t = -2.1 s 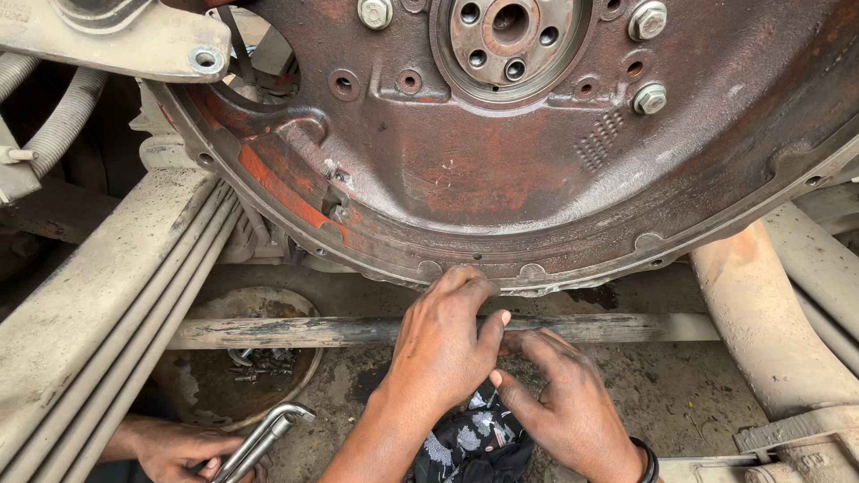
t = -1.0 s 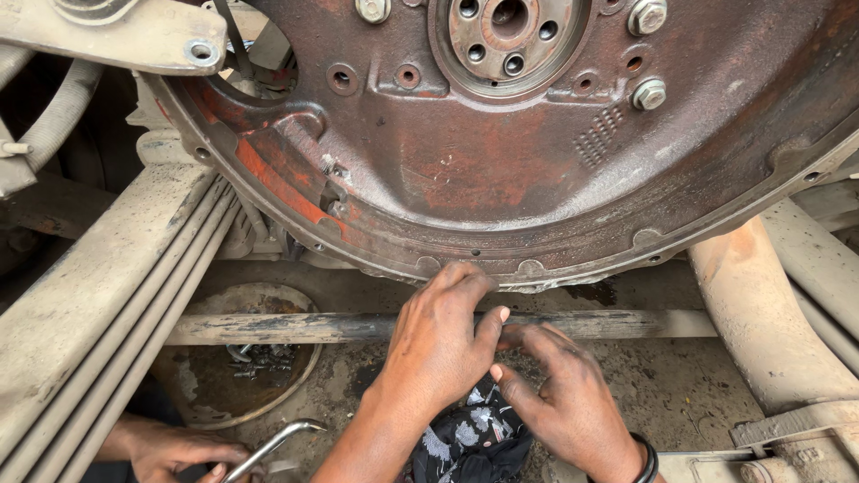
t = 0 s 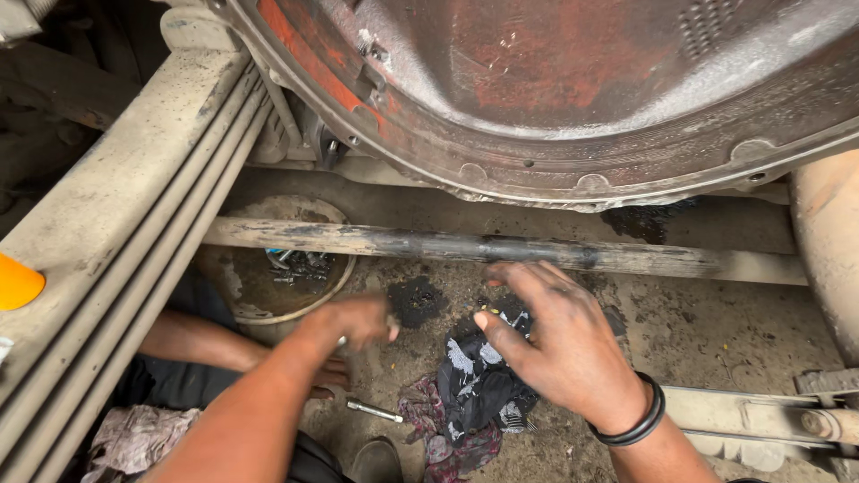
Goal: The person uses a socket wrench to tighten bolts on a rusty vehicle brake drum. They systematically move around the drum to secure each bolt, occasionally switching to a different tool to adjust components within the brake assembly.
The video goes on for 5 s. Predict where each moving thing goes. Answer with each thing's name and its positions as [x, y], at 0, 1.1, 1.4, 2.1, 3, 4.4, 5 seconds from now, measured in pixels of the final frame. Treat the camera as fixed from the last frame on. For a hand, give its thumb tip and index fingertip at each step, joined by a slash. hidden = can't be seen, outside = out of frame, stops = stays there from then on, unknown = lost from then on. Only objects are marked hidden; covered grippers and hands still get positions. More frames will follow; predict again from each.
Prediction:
L-shaped steel wrench handle: [341, 342] outside hidden hidden hidden [817, 268] hidden
steel extension bar: [374, 411] [374, 411] hidden hidden hidden [364, 334] [438, 224]
small steel socket: hidden hidden hidden hidden hidden [524, 191] [456, 161]
left hand: [392, 340]/[378, 340] [614, 337]/[710, 236] [679, 172]/[724, 130] outside outside [383, 347]/[370, 279] [410, 126]/[479, 132]
right hand: [480, 322]/[492, 276] [623, 332]/[631, 281] [727, 367]/[804, 248] outside outside [790, 333]/[770, 298] [626, 358]/[617, 289]

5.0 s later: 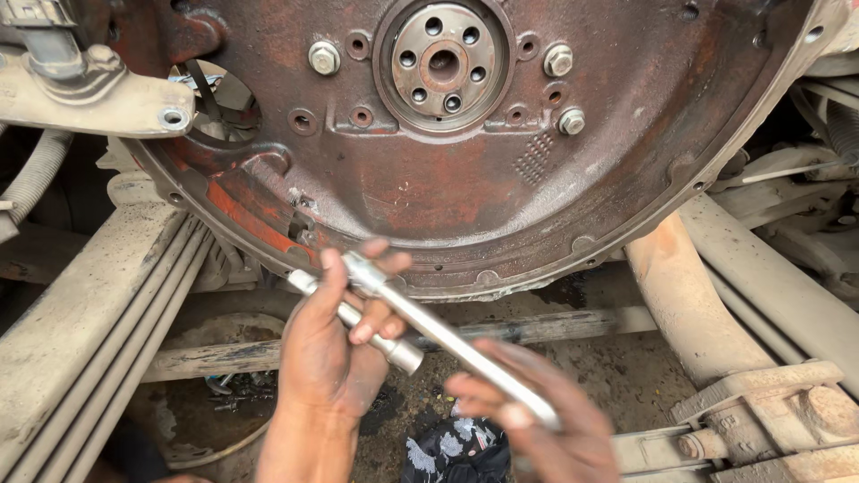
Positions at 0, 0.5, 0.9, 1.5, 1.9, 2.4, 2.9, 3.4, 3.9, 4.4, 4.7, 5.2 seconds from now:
L-shaped steel wrench handle: [463, 352] [427, 412] [504, 391] [627, 358] [643, 367] [671, 365] [710, 358] [797, 322] [808, 186] [663, 237] [601, 309] [526, 248]
steel extension bar: [356, 319] [307, 348] [192, 359] [435, 375] [468, 377] [480, 367] [513, 365] [591, 256] [614, 186] [638, 170] [629, 166] [642, 140]
small steel socket: [360, 270] [370, 335] [196, 323] [435, 340] [461, 354] [419, 320] [443, 315] [555, 201] [580, 137] [593, 131] [580, 132] [584, 124]
left hand: [319, 250]/[376, 245] [340, 313]/[372, 307] [163, 250]/[226, 244] [412, 313]/[440, 322] [441, 323]/[464, 332] [405, 300]/[424, 298] [437, 301]/[457, 293] [585, 230]/[600, 240] [610, 156]/[627, 166] [578, 184]/[613, 203] [604, 363]/[592, 348] [475, 232]/[468, 220]
right hand: [516, 407]/[504, 350] [449, 464]/[464, 481] [480, 461]/[470, 468] [581, 402]/[562, 418] [586, 401]/[576, 420] [607, 399]/[594, 412] [670, 375]/[641, 405] [723, 318]/[703, 308] [696, 225]/outside [631, 226]/[659, 188] [618, 207]/[612, 205] [596, 206]/[612, 169]

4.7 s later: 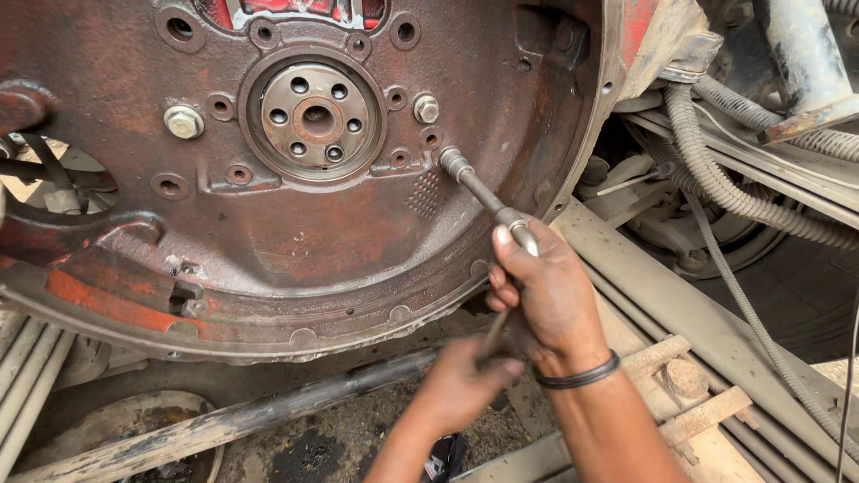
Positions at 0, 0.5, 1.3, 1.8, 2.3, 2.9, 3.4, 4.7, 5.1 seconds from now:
L-shaped steel wrench handle: [499, 322] [412, 285] [575, 224] [550, 286] [536, 285] [502, 248] [462, 297] [566, 267] [534, 281]
steel extension bar: [490, 200] [474, 194] [481, 205] [487, 217] [476, 218] [478, 209] [471, 197] [487, 212] [484, 218]
left hand: [512, 369]/[501, 356] [358, 279]/[351, 266] [712, 128]/[690, 110] [612, 326]/[609, 312] [611, 314]/[603, 300] [555, 333]/[546, 302] [434, 350]/[406, 341] [655, 319]/[643, 283] [630, 281]/[610, 278]
right hand: [496, 230]/[493, 226] [470, 237]/[482, 198] [514, 239]/[519, 221] [501, 238]/[497, 213] [523, 324]/[557, 229] [481, 259]/[474, 189] [502, 222]/[482, 179] [528, 239]/[507, 205] [561, 329]/[575, 325]

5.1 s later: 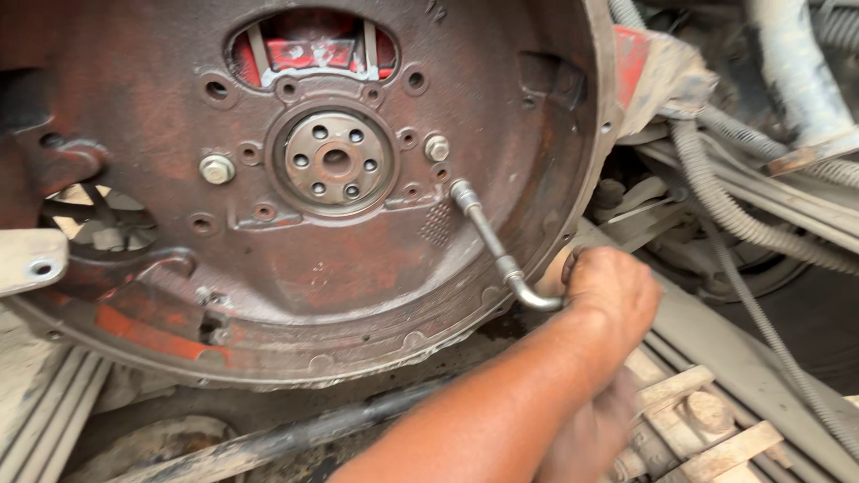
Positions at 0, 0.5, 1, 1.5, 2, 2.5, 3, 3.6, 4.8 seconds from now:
L-shaped steel wrench handle: [544, 302] [584, 286] [522, 310] [453, 336] [469, 350] [443, 337] hidden hidden [209, 178]
steel extension bar: [493, 241] [474, 209] [475, 214] [472, 228] [487, 231] [472, 223] [480, 234] [486, 243] outside
small steel socket: [464, 196] [461, 195] [459, 197] [435, 196] [444, 203] [449, 193] [439, 196] [449, 199] outside
left hand: [639, 302]/[619, 298] [543, 267]/[535, 254] [554, 260]/[478, 227] [513, 334]/[504, 305] [361, 344]/[397, 329] [332, 331]/[349, 356] [619, 47]/[589, 65] [762, 189]/[764, 175] [110, 273]/[249, 229]
right hand: [569, 352]/[584, 347] [565, 261]/[582, 252] [565, 278]/[571, 279] [457, 283]/[442, 290] [493, 268]/[493, 258] [491, 327]/[472, 262] [515, 279]/[511, 250] [519, 293]/[515, 257] [252, 34]/outside

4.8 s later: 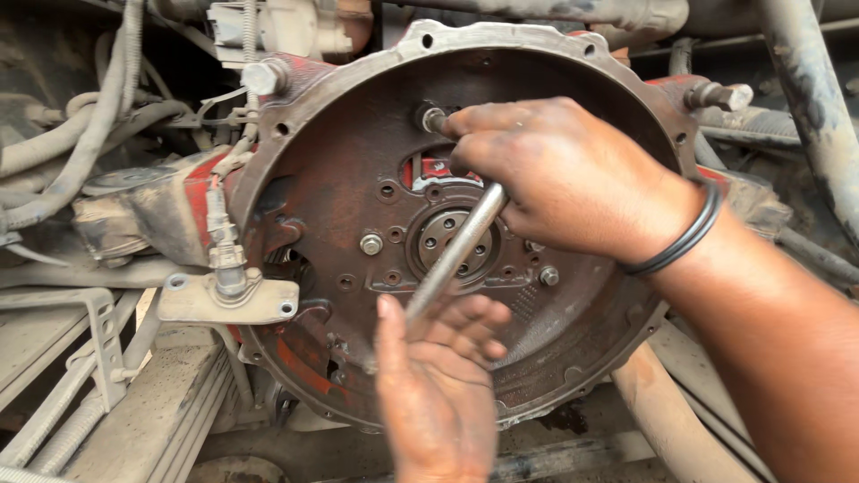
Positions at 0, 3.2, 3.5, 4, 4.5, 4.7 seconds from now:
L-shaped steel wrench handle: [454, 258] [535, 88] [526, 203] [498, 213] [438, 224] [430, 225]
left hand: [381, 306]/[456, 289] [426, 76]/[464, 135] [476, 60]/[470, 129] [493, 62]/[485, 127] [519, 121]/[514, 124] [472, 110]/[471, 154]

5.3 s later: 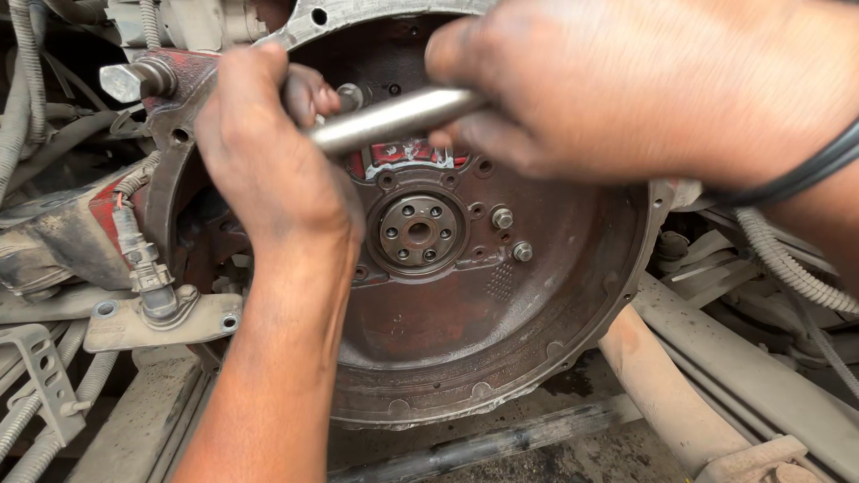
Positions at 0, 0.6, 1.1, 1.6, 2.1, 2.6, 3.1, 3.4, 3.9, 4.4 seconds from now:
L-shaped steel wrench handle: [396, 118] [448, 130] [455, 131] [372, 208] [429, 110] [449, 147] [462, 206] [365, 230] [352, 362] [364, 353]
small steel socket: [346, 98] hidden hidden hidden hidden hidden hidden hidden [331, 249] [323, 253]
left hand: [258, 57]/[298, 119] [337, 30]/[351, 104] [304, 6]/[359, 118] [429, 55]/[401, 123] [262, 7]/[312, 72] outside/[389, 69] [413, 33]/[403, 130] [463, 52]/[416, 116] [262, 259]/[288, 296] [238, 325]/[273, 351]
right hand: [464, 139]/[491, 98] [483, 154]/[523, 113] [492, 176]/[536, 164] [378, 265]/[352, 322] [468, 149]/[533, 146] [474, 207]/[507, 218] [453, 269]/[482, 275] [330, 261]/[336, 308] [369, 405]/[405, 396] [423, 347]/[434, 333]

